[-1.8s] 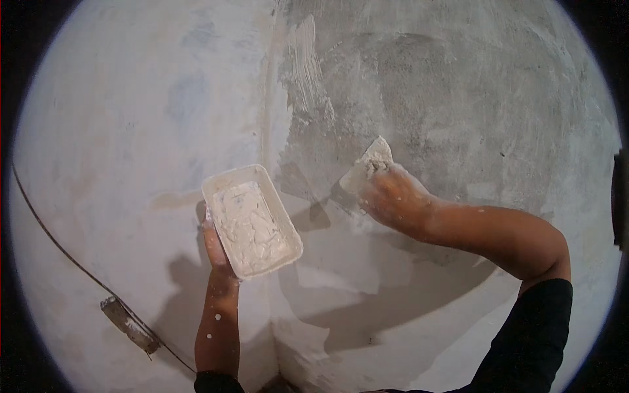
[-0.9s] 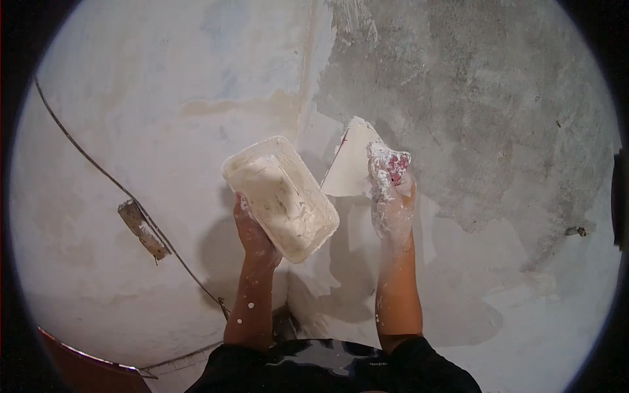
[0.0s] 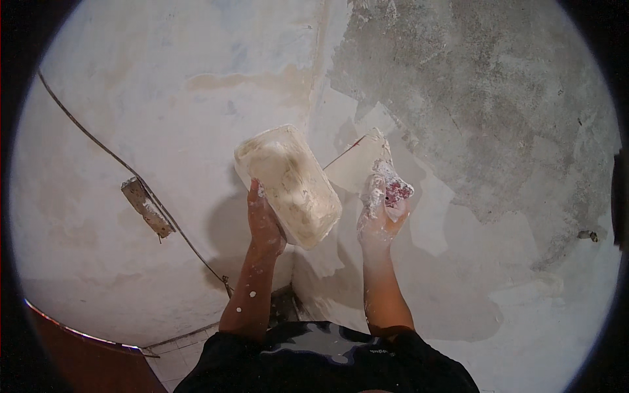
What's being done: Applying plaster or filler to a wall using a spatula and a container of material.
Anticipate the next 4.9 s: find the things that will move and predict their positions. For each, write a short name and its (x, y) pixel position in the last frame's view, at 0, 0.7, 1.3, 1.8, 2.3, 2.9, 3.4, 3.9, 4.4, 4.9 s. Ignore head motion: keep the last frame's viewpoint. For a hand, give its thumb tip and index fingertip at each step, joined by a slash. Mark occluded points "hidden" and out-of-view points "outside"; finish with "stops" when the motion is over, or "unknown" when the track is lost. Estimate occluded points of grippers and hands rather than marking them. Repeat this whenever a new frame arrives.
white plastic plaster tub: (288, 186) (283, 187) (266, 182) (280, 188) (254, 115) (254, 134) (264, 123) (243, 125) (232, 119) (233, 136)
plaster-covered spatula with red handle: (366, 167) (344, 187) (345, 213) (334, 208) (397, 21) outside outside outside outside (363, 8)
left hand: (248, 180)/(270, 167) (245, 183)/(262, 168) (229, 176)/(249, 165) (245, 198)/(259, 179) (220, 106)/(245, 95) (225, 134)/(238, 119) (232, 121)/(255, 107) (207, 126)/(227, 109) (196, 119)/(215, 105) (200, 134)/(218, 121)
right hand: (376, 185)/(382, 172) (350, 205)/(348, 196) (355, 207)/(345, 197) (344, 203)/(338, 195) (394, 23)/(397, 10) outside (351, 1)/outside outside outside (336, 18)/(331, 13)

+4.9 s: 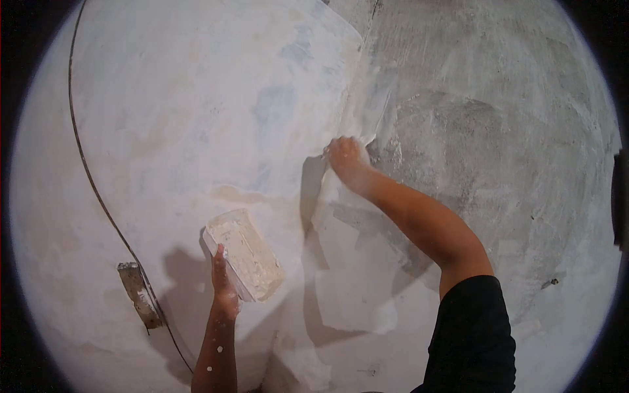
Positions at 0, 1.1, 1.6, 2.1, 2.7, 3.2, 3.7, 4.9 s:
white plastic plaster tub: (245, 255) (241, 253) (254, 250) (257, 266) (241, 314) (254, 315) (266, 315) (298, 329)
plaster-covered spatula with red handle: (360, 145) (398, 101) (360, 202) (362, 167) (305, 281) (308, 303) (306, 323) (344, 324)
left hand: (219, 250)/(229, 237) (205, 247)/(225, 228) (215, 243)/(234, 228) (213, 259)/(233, 244) (210, 310)/(226, 294) (229, 311)/(239, 297) (243, 313)/(241, 300) (274, 329)/(283, 313)
right hand: (336, 154)/(333, 148) (375, 111)/(371, 99) (334, 220)/(333, 214) (338, 183)/(335, 174) (312, 293)/(312, 276) (311, 318)/(317, 305) (312, 333)/(310, 323) (347, 333)/(345, 324)

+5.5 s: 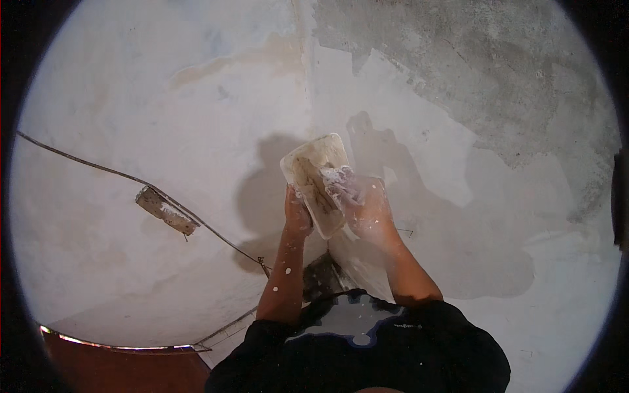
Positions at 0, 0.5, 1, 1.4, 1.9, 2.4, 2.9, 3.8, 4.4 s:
white plastic plaster tub: (316, 184) (315, 186) (318, 181) (316, 163) (275, 128) (272, 142) (291, 180) (302, 152) (292, 169)
plaster-covered spatula with red handle: (332, 183) (332, 177) (338, 170) (359, 137) (360, 128) (368, 125) (406, 80) outside (403, 137)
left hand: (289, 186)/(304, 169) (287, 183)/(314, 170) (277, 171)/(306, 165) (273, 144)/(312, 132) (248, 86)/(300, 90) (250, 96)/(298, 106) (250, 153)/(289, 141) (261, 116)/(313, 113) (238, 137)/(292, 120)
right hand: (338, 191)/(339, 185) (338, 184)/(335, 182) (336, 180)/(334, 173) (378, 148)/(376, 139) (381, 143)/(379, 132) (382, 141)/(382, 120) (407, 101)/(410, 76) (422, 23)/(413, 8) (401, 153)/(399, 143)

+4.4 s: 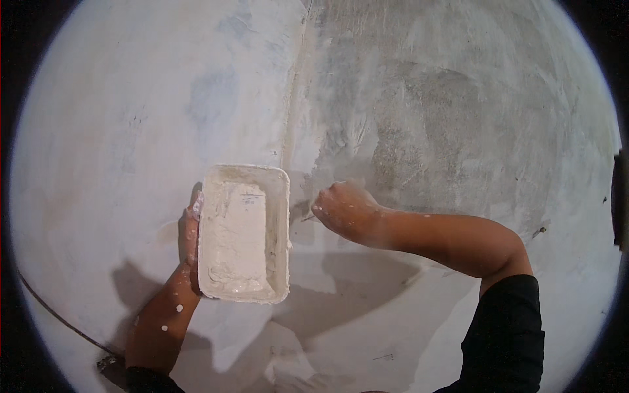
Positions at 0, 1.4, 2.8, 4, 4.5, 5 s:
white plastic plaster tub: (244, 234) (254, 228) (243, 227) (288, 309) stops
plaster-covered spatula with red handle: (332, 196) (351, 211) (333, 227) (317, 175) (305, 184) (346, 252)
left hand: (202, 191)/(244, 191) (207, 190)/(244, 189) (193, 188)/(234, 182) (274, 275)/(297, 287) (280, 283)/(297, 298) (280, 278)/(298, 293)
right hand: (334, 209)/(330, 204) (352, 229)/(341, 219) (328, 246)/(326, 240) (317, 202)/(310, 189) (306, 208)/(300, 197) (344, 264)/(336, 256)

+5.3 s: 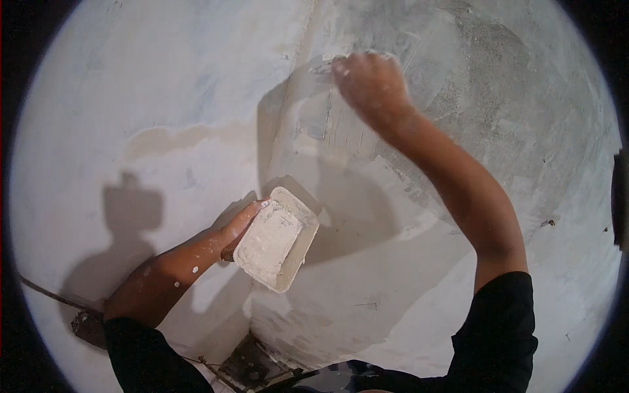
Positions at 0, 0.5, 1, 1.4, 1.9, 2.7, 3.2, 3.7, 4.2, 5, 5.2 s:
white plastic plaster tub: (276, 240) (274, 244) (274, 237) (262, 243) (272, 230) (275, 217) (267, 215) (269, 214) (271, 210) stops
plaster-covered spatula with red handle: (356, 61) (352, 162) (348, 199) (341, 160) (357, 107) (374, 80) (352, 201) (406, 139) (407, 155) (385, 208) (404, 152)
left hand: (267, 200)/(289, 215) (270, 203)/(289, 220) (262, 195)/(282, 210) (273, 198)/(291, 213) (263, 192)/(282, 206) (259, 178)/(287, 190) (244, 173)/(277, 186) (244, 172)/(276, 184) (242, 168)/(276, 179) (236, 166)/(272, 173) (238, 164)/(274, 171)
right hand: (345, 87)/(345, 81) (354, 178)/(346, 169) (352, 216)/(350, 203) (359, 193)/(358, 172) (362, 143)/(357, 122) (379, 117)/(379, 102) (368, 222)/(360, 203) (417, 169)/(415, 152) (425, 188)/(421, 166) (382, 227)/(378, 213) (415, 175)/(410, 164)

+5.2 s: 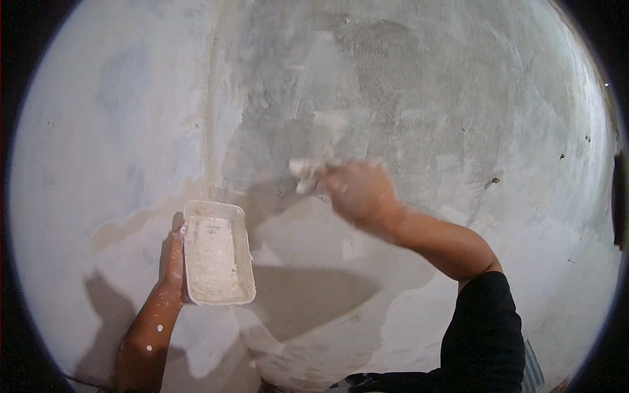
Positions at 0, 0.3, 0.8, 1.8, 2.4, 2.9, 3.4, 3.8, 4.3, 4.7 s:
white plastic plaster tub: (218, 253) (220, 251) (219, 250) (217, 246) (215, 248) (211, 241) (217, 239) stops
plaster-covered spatula with red handle: (316, 171) (341, 111) (303, 148) (322, 52) (305, 106) (303, 33) (294, 87) (263, 87) (297, 7) (262, 101)
right hand: (333, 188)/(326, 180) (345, 131)/(340, 117) (319, 160)/(307, 152) (335, 69)/(324, 60) (321, 116)/(311, 106) (293, 45)/(291, 42) (282, 108)/(279, 100) (260, 110)/(256, 100) (281, 20)/(278, 10) (259, 125)/(252, 114)

